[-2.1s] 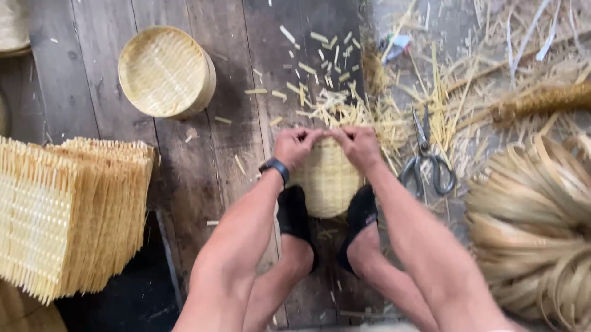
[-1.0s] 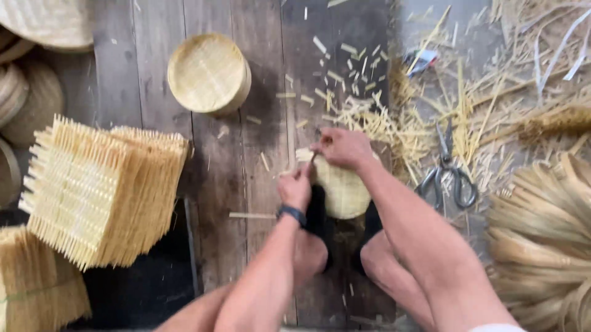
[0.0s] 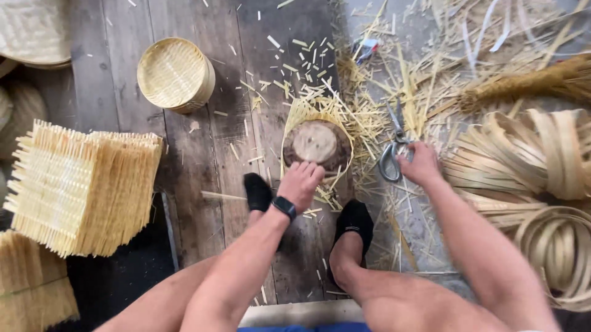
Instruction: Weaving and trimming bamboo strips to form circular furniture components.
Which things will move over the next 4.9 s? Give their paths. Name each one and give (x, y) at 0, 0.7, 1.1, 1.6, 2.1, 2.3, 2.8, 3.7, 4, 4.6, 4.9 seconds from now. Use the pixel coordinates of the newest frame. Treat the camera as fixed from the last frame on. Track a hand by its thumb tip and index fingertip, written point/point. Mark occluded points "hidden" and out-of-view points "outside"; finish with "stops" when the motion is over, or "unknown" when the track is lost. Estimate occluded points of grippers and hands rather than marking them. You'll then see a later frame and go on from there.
large metal scissors: (399, 143) (396, 177) (366, 173) (378, 157) (370, 152) (365, 150) (364, 154) (360, 147) (363, 147) (365, 141) (371, 147)
round wooden mold with knob: (317, 147) (317, 152) (317, 159) (321, 156) (320, 151) (318, 153) (316, 157) (317, 159) (315, 153) (320, 148) (318, 145)
left hand: (313, 181)/(320, 174) (325, 175)/(323, 135) (301, 136)/(291, 137) (303, 135)/(279, 124) (331, 168)/(314, 130) (325, 175)/(318, 134) (327, 175)/(313, 133) (320, 182)/(330, 141) (332, 172)/(319, 131) (334, 171)/(329, 131) (339, 166)/(319, 126)
right hand: (398, 160)/(410, 150) (382, 187)/(393, 191) (363, 185)/(385, 179) (375, 166)/(396, 159) (375, 153)/(390, 149) (374, 152)/(387, 152) (376, 155)/(388, 154) (371, 154)/(383, 150) (364, 153)/(384, 147) (362, 149)/(384, 143) (381, 155)/(393, 152)

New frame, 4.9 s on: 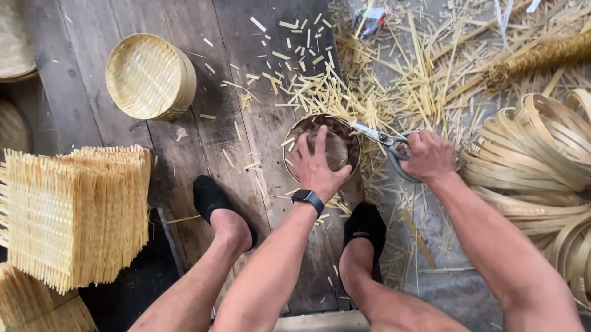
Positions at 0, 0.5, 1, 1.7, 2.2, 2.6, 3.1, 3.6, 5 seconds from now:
large metal scissors: (388, 141) (393, 136) (392, 132) (387, 140) (390, 144) (408, 135) stops
round wooden mold with knob: (324, 149) (324, 151) (323, 151) (322, 151) (325, 156) (330, 166) (332, 169) (328, 163) (337, 153)
round woven bamboo tray: (323, 150) (323, 151) (323, 151) (321, 151) (325, 155) (334, 158) (333, 163) (330, 163) (332, 141)
left hand: (350, 171)/(324, 127) (347, 174)/(326, 129) (332, 184)/(338, 139) (334, 185)/(340, 139) (325, 189)/(345, 149) (340, 123)/(332, 122) (343, 126)/(337, 125) (297, 159)/(289, 158) (323, 142)/(320, 128)
right hand: (401, 149)/(415, 144) (400, 147)/(418, 145) (405, 142)/(421, 148) (398, 149)/(414, 141) (400, 153)/(413, 160) (375, 157)/(381, 146) (363, 156)/(366, 152) (363, 171)/(365, 172) (325, 161)/(343, 143)

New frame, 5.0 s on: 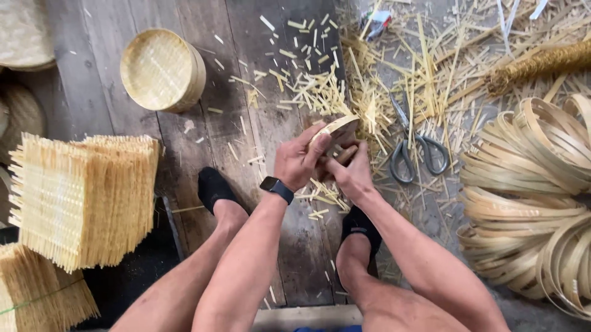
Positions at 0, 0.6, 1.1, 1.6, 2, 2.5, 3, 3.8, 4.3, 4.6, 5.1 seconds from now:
round wooden mold with knob: (338, 150) (380, 164) (390, 167) (395, 165) (389, 168) (327, 149) (309, 154) (309, 154) hidden hidden hidden
round woven bamboo tray: (334, 135) (303, 149) (306, 131) (164, 73) (168, 72) (174, 70) stops
square woven bamboo mat: hidden hidden hidden hidden hidden hidden hidden (56, 138) (317, 164) (312, 161) (311, 159)
square woven bamboo mat: hidden hidden hidden hidden hidden hidden (63, 198) (75, 104) (234, 57) stops
left hand: (325, 137)/(323, 125) (267, 169)/(271, 165) (263, 169)/(279, 162) (169, 108)/(173, 104) (171, 109)/(171, 101) (296, 151)/(297, 148) (105, 205)/(34, 187) (146, 161)/(143, 155) (304, 185)/(283, 163) (283, 162)/(277, 157) (239, 97)/(220, 112)
right hand: (327, 157)/(344, 141) (392, 175)/(387, 150) (401, 180)/(395, 153) (406, 176)/(402, 156) (401, 178)/(395, 158) (363, 146)/(343, 142) (362, 177)/(358, 174) (368, 157)/(357, 159) (346, 161)/(349, 147) (343, 156)/(350, 145) (343, 150)/(353, 143)

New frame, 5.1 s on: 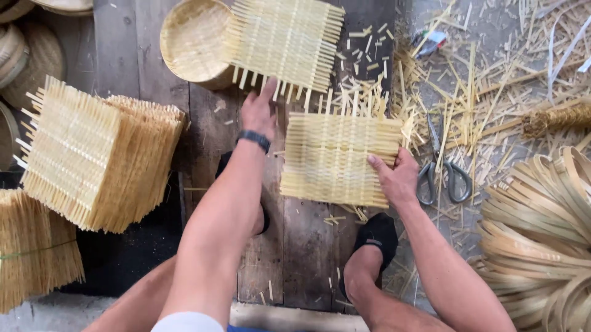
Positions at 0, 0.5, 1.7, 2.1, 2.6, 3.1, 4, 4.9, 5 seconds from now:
square woven bamboo mat: (340, 159) (342, 161) (337, 154) (338, 156) (335, 152) (351, 165) stops
square woven bamboo mat: (284, 39) (120, 54) (94, 169) stops
thin bamboo hoop: hidden hidden hidden hidden hidden outside (421, 322) (363, 171) (363, 183)
left hand: (278, 83)/(251, 94) (112, 118)/(115, 121) (298, 174)/(269, 176) (328, 195)/(326, 196) (323, 191)/(325, 190) (396, 222)/(394, 220) (383, 168)/(378, 227) (290, 109)/(302, 129) (309, 112)/(314, 135)
right hand: (370, 157)/(380, 152) (371, 158)/(380, 150) (372, 159)/(381, 149) (374, 157)/(382, 147) (564, 242)/(583, 239) outside (369, 258)/(375, 250) (461, 146)/(431, 163) (447, 144)/(439, 176)

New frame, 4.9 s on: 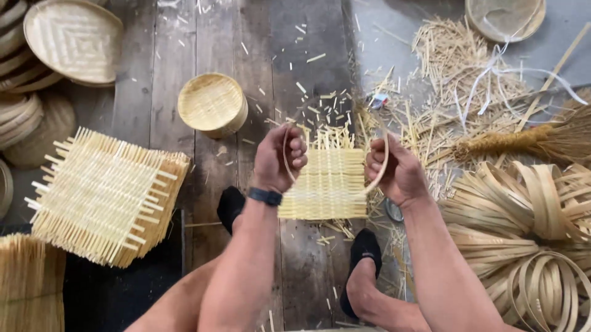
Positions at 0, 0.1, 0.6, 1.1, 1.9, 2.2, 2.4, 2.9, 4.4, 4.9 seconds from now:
square woven bamboo mat: (325, 183) (325, 183) (325, 183) (325, 183) (325, 183) (325, 183) (325, 183) (316, 178) (316, 157) (315, 166)
thin bamboo hoop: (335, 159) (336, 169) (325, 145) (318, 152) (317, 177) (318, 177) (318, 178) (317, 183) (316, 165) (314, 174)
left hand: (281, 121)/(291, 133) (294, 122)/(300, 137) (277, 126)/(286, 141) (272, 141)/(278, 144) (286, 178)/(281, 174) (285, 178)/(281, 176) (285, 179)/(281, 176) (283, 181)/(279, 177) (312, 133)/(312, 138) (309, 138)/(304, 140)
right hand: (392, 135)/(377, 148) (384, 136)/(383, 158) (381, 131)/(361, 145) (357, 150)/(359, 142) (346, 172)/(351, 167) (349, 173)/(354, 168) (349, 172)/(354, 168) (349, 178)/(356, 174) (325, 131)/(325, 135) (334, 130)/(338, 133)

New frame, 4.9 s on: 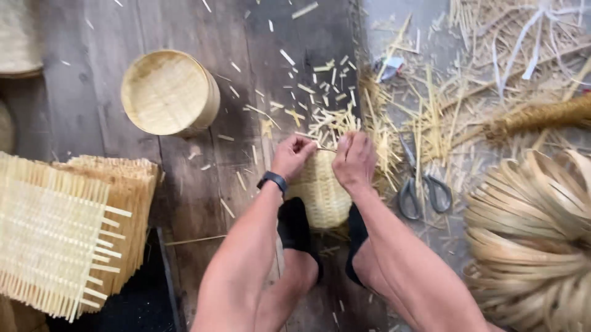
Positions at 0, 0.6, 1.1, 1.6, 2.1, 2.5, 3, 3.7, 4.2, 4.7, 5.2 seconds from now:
large metal scissors: (419, 181) (419, 181) (419, 181) (412, 186) (429, 206) (406, 202) (399, 175) (424, 196) (397, 184) (398, 201) (397, 180)
round wooden mold with knob: hidden hidden hidden (338, 185) (346, 174) (339, 174) (338, 169) (340, 172) (333, 177) stops
square woven bamboo mat: (320, 186) (319, 188) (326, 178) (353, 188) (358, 174) (347, 174) (347, 168) (350, 171) (341, 177) (345, 176) (348, 177)
thin bamboo hoop: (320, 186) (321, 189) (324, 163) (339, 185) (346, 174) (339, 174) (338, 169) (340, 172) (333, 177) stops
left hand: (313, 139)/(306, 141) (283, 173)/(284, 177) (317, 160)/(302, 148) (331, 207)/(339, 195) (358, 196)/(349, 157) (357, 193)/(337, 156) (363, 184)/(303, 163) (351, 186)/(329, 145) (344, 203)/(352, 167) (358, 194)/(326, 154) (353, 199)/(336, 154)
right hand: (343, 137)/(348, 136) (285, 159)/(299, 158) (472, 170)/(477, 170) (411, 210)/(429, 194) (406, 223)/(410, 221) (402, 217)/(422, 209) (415, 182)/(423, 184) (406, 205)/(413, 210) (380, 189)/(395, 203) (395, 218)/(414, 208) (408, 185)/(416, 188)

